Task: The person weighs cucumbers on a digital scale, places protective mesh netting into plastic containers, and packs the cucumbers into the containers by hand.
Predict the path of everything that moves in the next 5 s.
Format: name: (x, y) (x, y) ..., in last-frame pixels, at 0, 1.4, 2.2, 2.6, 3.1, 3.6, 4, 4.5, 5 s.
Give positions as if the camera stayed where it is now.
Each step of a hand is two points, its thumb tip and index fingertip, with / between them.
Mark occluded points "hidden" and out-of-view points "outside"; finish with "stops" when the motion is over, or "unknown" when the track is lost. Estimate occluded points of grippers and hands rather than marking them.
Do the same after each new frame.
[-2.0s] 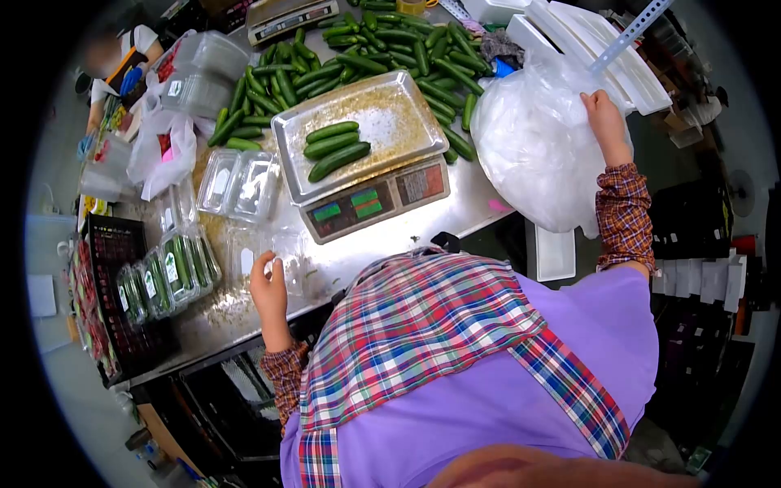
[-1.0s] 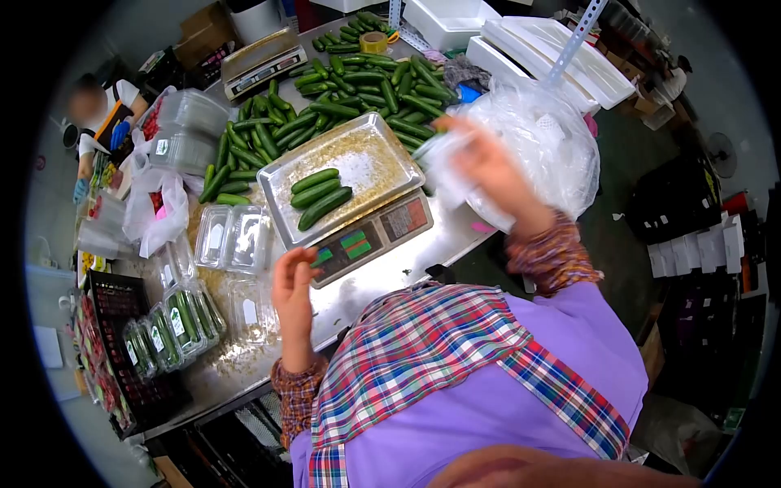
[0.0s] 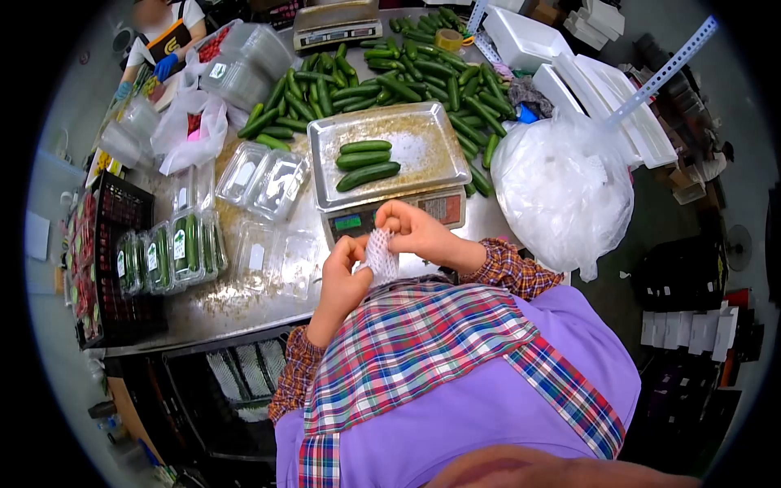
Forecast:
white foam mesh net: (381, 255) (351, 306) (274, 263) (280, 265) (286, 269) (290, 266) (295, 257) (289, 269) (289, 269)
left hand: (369, 267)/(363, 256) (316, 284)/(319, 300) (256, 295)/(246, 293) (264, 281)/(261, 281) (280, 283)/(278, 285) (275, 288)/(278, 285) (297, 259)/(294, 250) (276, 281)/(269, 273) (266, 299)/(261, 294)
right hand: (389, 248)/(379, 228) (345, 272)/(364, 292) (274, 217)/(274, 213) (288, 239)/(281, 244) (296, 253)/(291, 252) (298, 187)/(282, 175) (374, 144)/(347, 113) (370, 174)/(338, 154) (370, 171)/(339, 155)

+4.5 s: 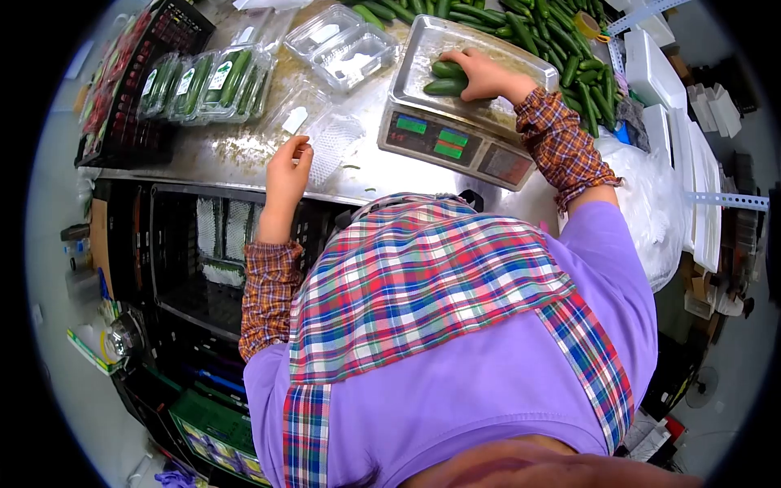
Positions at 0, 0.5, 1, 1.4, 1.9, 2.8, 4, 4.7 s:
bunch of three cucumbers: (454, 74) (449, 75) (455, 78) (395, 90) (309, 162) (330, 161) (330, 161) (337, 175)
left hand: (310, 151)/(306, 139) (290, 165)/(287, 159) (334, 142)/(346, 125) (285, 136)/(283, 128) (278, 170)/(272, 161) (314, 171)/(305, 164) (310, 180)/(302, 172) (317, 175)/(308, 176)
right hand: (462, 94)/(440, 58) (464, 91)/(441, 60) (464, 90)/(438, 62) (402, 103)/(371, 74) (334, 160)/(294, 143) (334, 145)/(326, 140) (321, 134)/(321, 119) (345, 151)/(335, 141)

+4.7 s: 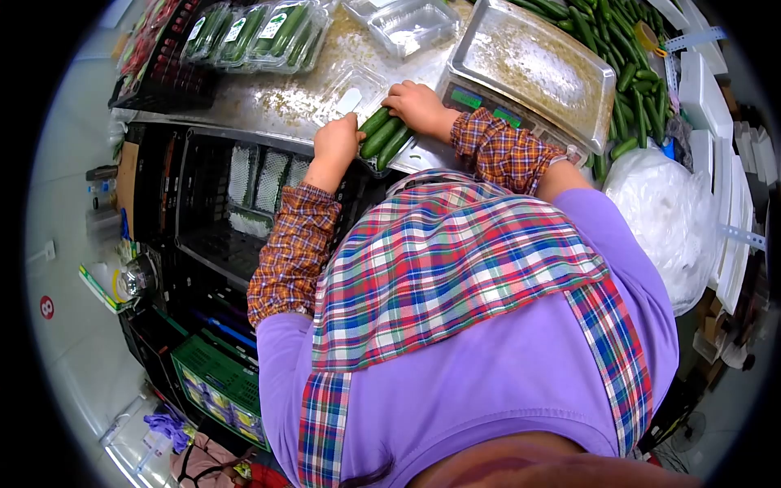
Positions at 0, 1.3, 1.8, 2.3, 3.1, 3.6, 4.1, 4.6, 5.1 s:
clear plastic clamshell container: (369, 118) (375, 88) (381, 100) (386, 95) (392, 89) (308, 26) (255, 17) (249, 17) (249, 17)
bunch of three cucumbers: (383, 135) (370, 107) (381, 101) (385, 96) (392, 90) (308, 29) (256, 19) (248, 18) (248, 18)
left hand: (362, 133)/(353, 133) (348, 75)/(340, 73) (372, 133)/(365, 130) (345, 112)/(343, 106) (351, 105)/(353, 101) (268, 33)/(288, 34) (233, 29)/(240, 39) (302, 7)/(292, 4) (426, 46)/(424, 34)
right hand: (394, 114)/(385, 103) (371, 131)/(364, 99) (416, 96)/(423, 91) (423, 105)/(425, 100) (430, 107)/(431, 104) (416, 56)/(409, 45) (423, 96)/(416, 91) (458, 110)/(452, 104) (577, 135)/(574, 126)

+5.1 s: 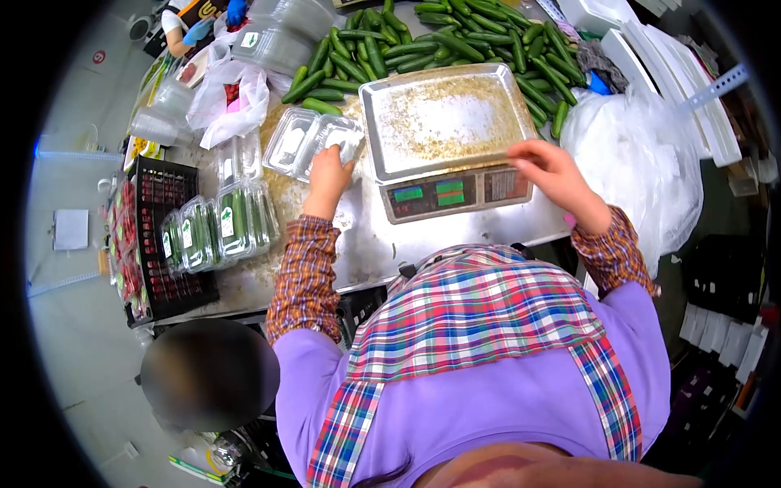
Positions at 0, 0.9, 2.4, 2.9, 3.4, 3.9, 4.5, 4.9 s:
green cucumber: hidden hidden hidden (500, 20) (452, 92) (444, 131) stops
green cucumber: hidden hidden hidden hidden outside (500, 14) (460, 77) (454, 95)
left hand: (348, 162)/(338, 152) (341, 96)/(335, 96) (483, 12)/(493, 10) (497, 22)/(501, 11) (469, 85)/(456, 75) (435, 134)/(428, 106) (454, 82)/(449, 54) (442, 106)/(440, 87)
right hand: (518, 165)/(510, 156) (584, 146)/(581, 140) (582, 145)/(578, 138) (589, 138)/(585, 131) (562, 41)/(556, 39) (513, 23)/(519, 24) (476, 77)/(466, 70) (523, 39)/(521, 35)

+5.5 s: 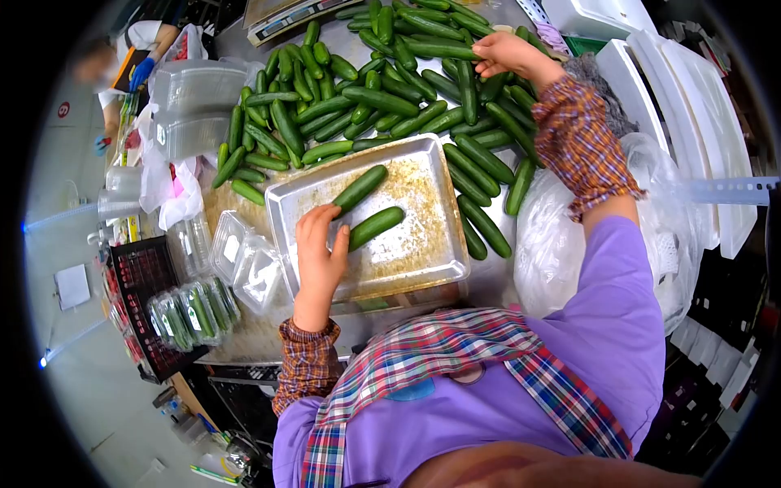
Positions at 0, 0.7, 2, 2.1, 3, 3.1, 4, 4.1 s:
green cucumber: (441, 49) (366, 251) (387, 241) stops
clear plastic clamshell container: hidden (239, 303) (249, 264) (249, 262) (251, 260) (252, 262) (240, 272) (171, 308)
left hand: (343, 228)/(337, 209) (293, 273)/(284, 256) (267, 280)/(266, 277) (265, 279)/(264, 277) (224, 263)/(223, 262) (222, 263)/(219, 265) (216, 278)/(226, 279) (171, 321)/(178, 311)
right hand: (472, 48)/(472, 51) (397, 215)/(400, 212) (411, 290)/(404, 264) (419, 302)/(413, 277) (649, 249)/(654, 237) (642, 242)/(646, 230) (280, 292)/(265, 287) (280, 289)/(265, 283)

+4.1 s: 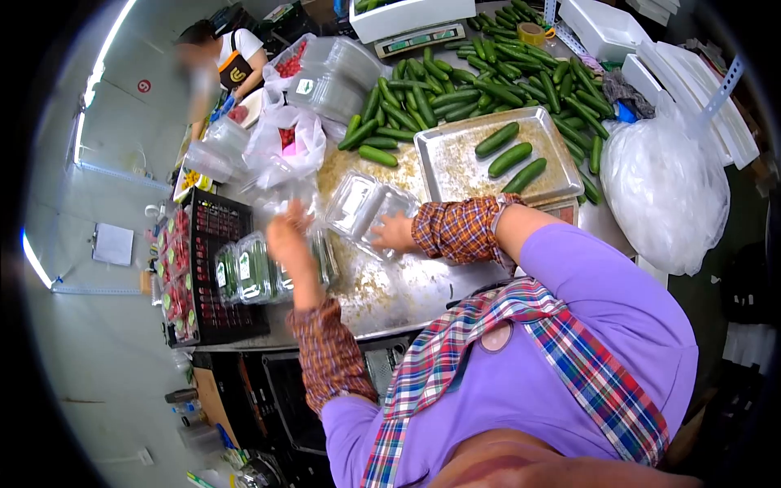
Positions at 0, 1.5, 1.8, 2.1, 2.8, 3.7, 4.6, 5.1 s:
white foam mesh net: hidden hidden hidden hidden (495, 268) (499, 304) (488, 357) (427, 290)
clear plastic clamshell container: (283, 205) (402, 266) stops
stack of clear plastic containers: (371, 213) (360, 194) stops
left hand: (279, 215)/(292, 210) (443, 304)/(428, 291) (437, 292)/(425, 283) (436, 285)/(426, 273) (493, 285)/(488, 265) (494, 306)/(496, 299) (407, 375)/(432, 387) (392, 304)/(383, 295)
right hand: (397, 248)/(378, 244) (671, 181)/(673, 174) (686, 173)/(686, 162) (681, 168)/(684, 163) (497, 283)/(486, 285) (502, 276)/(502, 272) (515, 300)/(522, 325) (464, 273)/(459, 264)

